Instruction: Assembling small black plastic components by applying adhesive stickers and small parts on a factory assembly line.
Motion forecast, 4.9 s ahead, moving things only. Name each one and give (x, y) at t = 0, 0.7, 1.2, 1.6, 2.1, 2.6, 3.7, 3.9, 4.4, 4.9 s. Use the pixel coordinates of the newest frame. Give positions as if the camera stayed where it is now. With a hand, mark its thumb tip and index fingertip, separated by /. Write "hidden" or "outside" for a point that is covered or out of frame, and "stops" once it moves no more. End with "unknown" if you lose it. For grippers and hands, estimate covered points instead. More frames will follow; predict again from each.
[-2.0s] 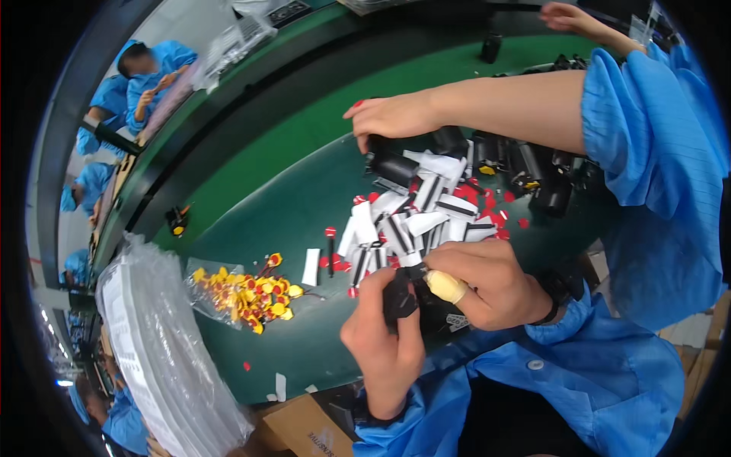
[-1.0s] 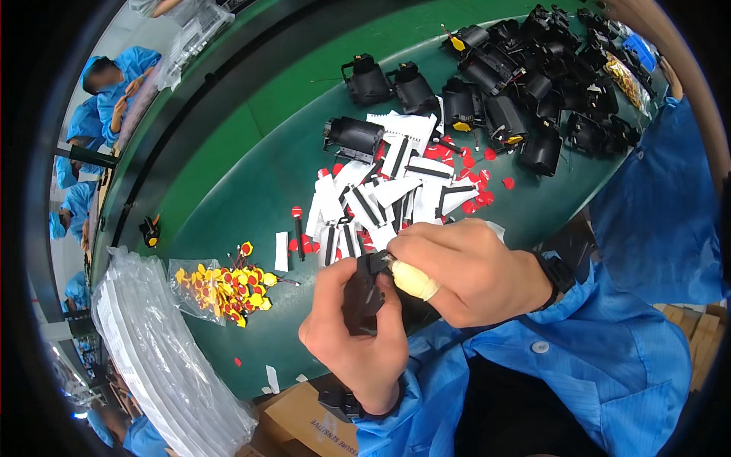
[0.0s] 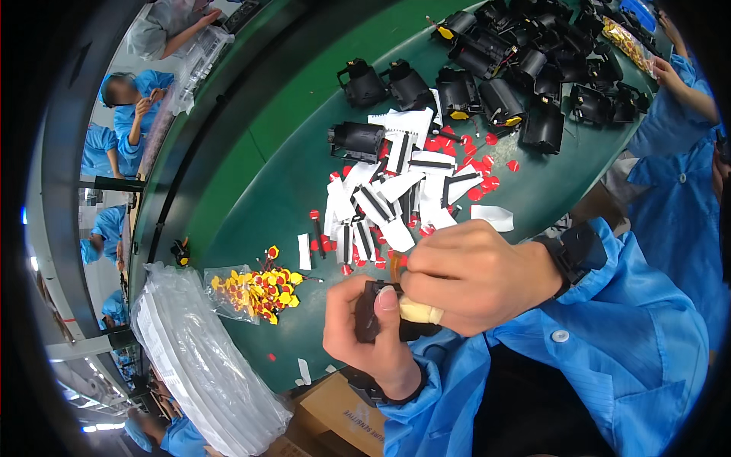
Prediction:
black plastic housing with orange ribbon cable: (372, 311) (368, 348) (357, 366) (365, 366) (354, 356) (362, 363) (370, 358) (371, 361) (377, 364) (379, 370)
left hand: (387, 286)/(373, 281) (348, 374)/(346, 323) (359, 392)/(357, 350) (376, 391)/(359, 348) (341, 383)/(313, 337) (366, 394)/(323, 351) (394, 381)/(334, 359) (400, 378)/(335, 366) (408, 377)/(348, 371) (406, 401)/(359, 387)
right hand: (420, 304)/(423, 287) (392, 377)/(411, 341) (387, 358)/(386, 346) (398, 375)/(400, 363) (424, 411)/(444, 400) (436, 414)/(457, 399) (447, 342)/(469, 342) (449, 342)/(466, 344) (429, 307)/(454, 321) (442, 289)/(454, 315)

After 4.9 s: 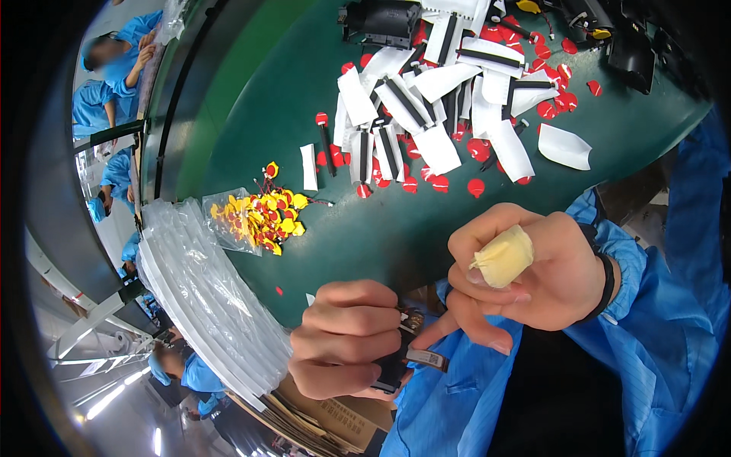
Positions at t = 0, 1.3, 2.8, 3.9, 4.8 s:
black plastic housing with orange ribbon cable: (397, 352) (404, 338) (446, 232) outside outside
white plastic tray: (206, 303) (206, 303) (206, 303) (206, 303) (185, 335)
left hand: (426, 378)/(369, 372) (439, 362)/(365, 347) (451, 253)/(383, 207) (360, 302)/(351, 303) (220, 369)/(217, 379)
right hand: (502, 247)/(509, 284) (498, 295)/(511, 321) (488, 224)/(464, 191) outside (662, 228)/(690, 211)

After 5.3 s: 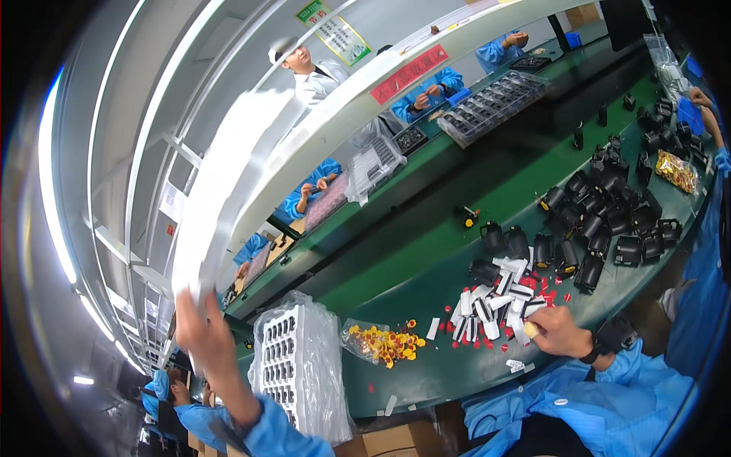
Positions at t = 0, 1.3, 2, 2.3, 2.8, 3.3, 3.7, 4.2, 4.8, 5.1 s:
white plastic tray: (223, 189) (317, 89) (306, 140) hidden hidden hidden hidden hidden hidden hidden
left hand: (207, 295)/(193, 290) (271, 149)/(258, 140) (520, 372)/(525, 354) (501, 362)/(509, 345) (495, 370)/(504, 356) (385, 328)/(383, 328) (411, 347)/(406, 342) (467, 329)/(468, 319) (480, 339)/(476, 329) (477, 326)/(473, 318)
right hand: (529, 329)/(532, 325) (530, 323)/(533, 320) (549, 323)/(551, 319) (551, 317)/(550, 308) (537, 256)/(537, 247) (553, 309)/(550, 302) (526, 319)/(524, 312) (477, 319)/(481, 324) (487, 326)/(481, 329) (490, 306)/(487, 310)

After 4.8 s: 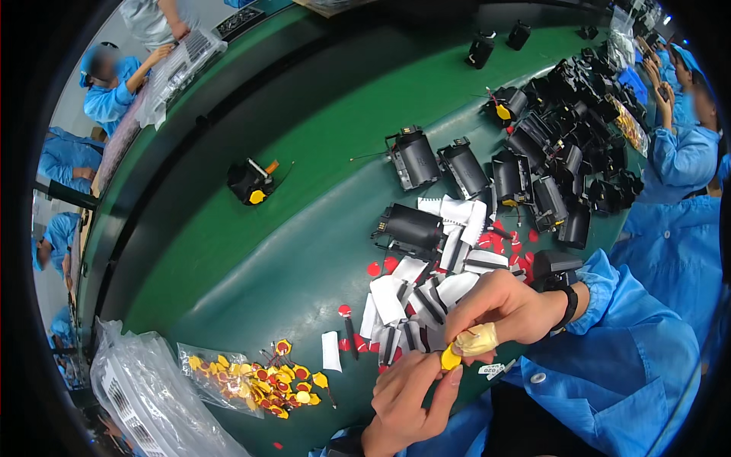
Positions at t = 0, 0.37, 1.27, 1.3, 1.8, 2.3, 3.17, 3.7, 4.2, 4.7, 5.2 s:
black plastic housing: (410, 230) (410, 230) (325, 235) (325, 237) (345, 252) (345, 252) (389, 213) (468, 303) (456, 317) (503, 336) (289, 283)
yellow disc with wire: (450, 359) (464, 328) (493, 236) (492, 237) (491, 271) (485, 302) (507, 264) (481, 313) (460, 326) (491, 364) (317, 286)
left hand: (453, 369)/(441, 357) (437, 348)/(425, 335) (313, 268)/(320, 254) (311, 271)/(318, 256) (370, 322)/(370, 313) (471, 312)/(468, 310) (389, 244)/(356, 252) (464, 317)/(454, 297) (457, 330)/(443, 321) (470, 364)/(462, 344) (311, 287)/(305, 282)
right hand: (466, 351)/(448, 351) (475, 321)/(464, 325) (505, 239)/(495, 244) (505, 240)/(494, 246) (498, 253)/(486, 276) (495, 284)/(483, 309) (512, 255)/(498, 267) (487, 301)/(478, 308) (477, 324)/(476, 314) (494, 362)/(467, 300) (479, 294)/(465, 227)

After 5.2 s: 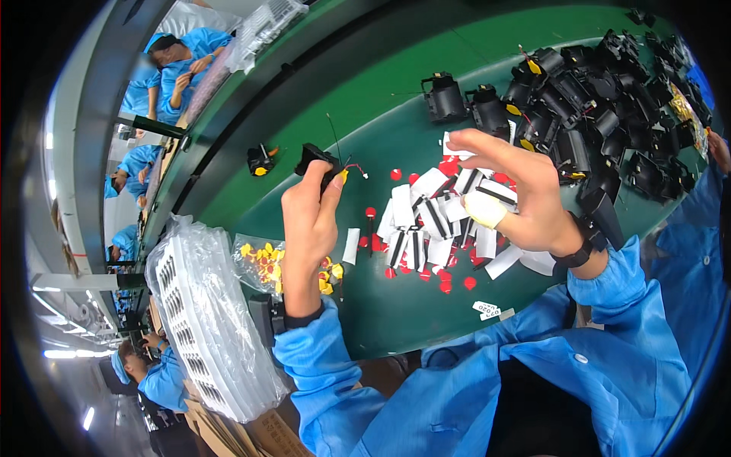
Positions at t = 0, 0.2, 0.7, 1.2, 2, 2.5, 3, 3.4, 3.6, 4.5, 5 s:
black plastic housing: (443, 98) (443, 98) (443, 98) (443, 98) (443, 98) (443, 98) (418, 125) (401, 134) stops
black plastic housing: (487, 111) (487, 111) (487, 111) (487, 111) (487, 111) (487, 111) (487, 111) (487, 111) (487, 111) (459, 115) (462, 117)
yellow disc with wire: hidden hidden (309, 271) (438, 224) (442, 229) (517, 156) (529, 124) (551, 100) (589, 88) (704, 195) (617, 271)
left hand: (342, 180)/(339, 177) (343, 191)/(330, 184) (339, 272)/(331, 275) (433, 231)/(440, 242) (432, 243)/(443, 243) (472, 287)/(450, 291) (387, 140)/(403, 129) (412, 157)/(400, 151) (408, 154)/(393, 151) (436, 104)/(458, 90) (567, 205)/(581, 192)
right hand: (468, 206)/(456, 141) (473, 210)/(455, 168) (478, 223)/(466, 203) (456, 244)/(442, 208) (458, 228)/(457, 244) (529, 161)/(518, 178) (537, 138)/(527, 149) (562, 118)/(550, 120) (590, 106)/(579, 106) (701, 203)/(696, 189) (614, 280)/(616, 274)

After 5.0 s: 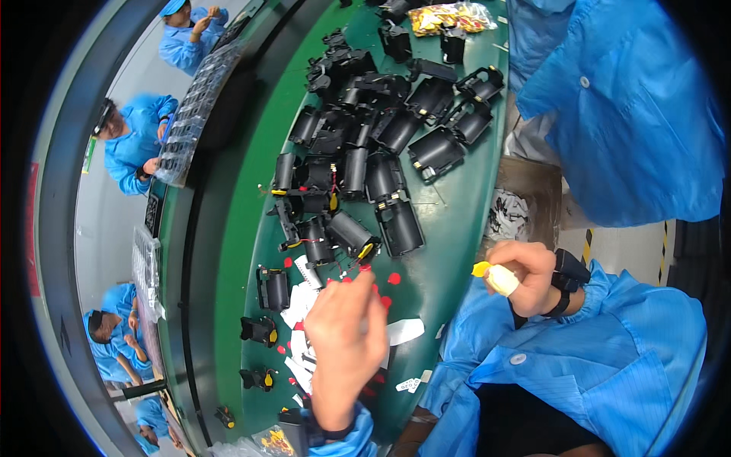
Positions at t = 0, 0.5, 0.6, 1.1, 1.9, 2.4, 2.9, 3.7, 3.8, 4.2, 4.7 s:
black plastic housing: (400, 226) (396, 268) (400, 265) (410, 310) (351, 368) (361, 399) (257, 410) (263, 411) stops
yellow disc with wire: (481, 270) (497, 234) (498, 236) (441, 326) (374, 384) (387, 418) (269, 405) (272, 412) stops
white backing paper scraps: hidden hidden hidden hidden hidden hidden (290, 381) (299, 371) (289, 377) (265, 418) (495, 219)
left hand: (371, 291)/(369, 273) (388, 313)/(389, 296) (398, 291)/(391, 289) (411, 330)/(404, 317) (387, 381)/(371, 370) (391, 414)/(375, 403) (264, 414)/(256, 418) (306, 364)/(294, 356) (297, 370)/(288, 365) (257, 420)/(249, 424) (511, 239)/(506, 226)
right hand: (489, 275)/(488, 266) (506, 246)/(504, 239) (505, 247)/(503, 240) (454, 313)/(445, 320) (389, 378)/(369, 356) (396, 411)/(335, 387) (390, 305)/(376, 303) (400, 277)/(389, 277) (402, 277)/(391, 277) (509, 243)/(500, 239) (580, 249)/(575, 242)

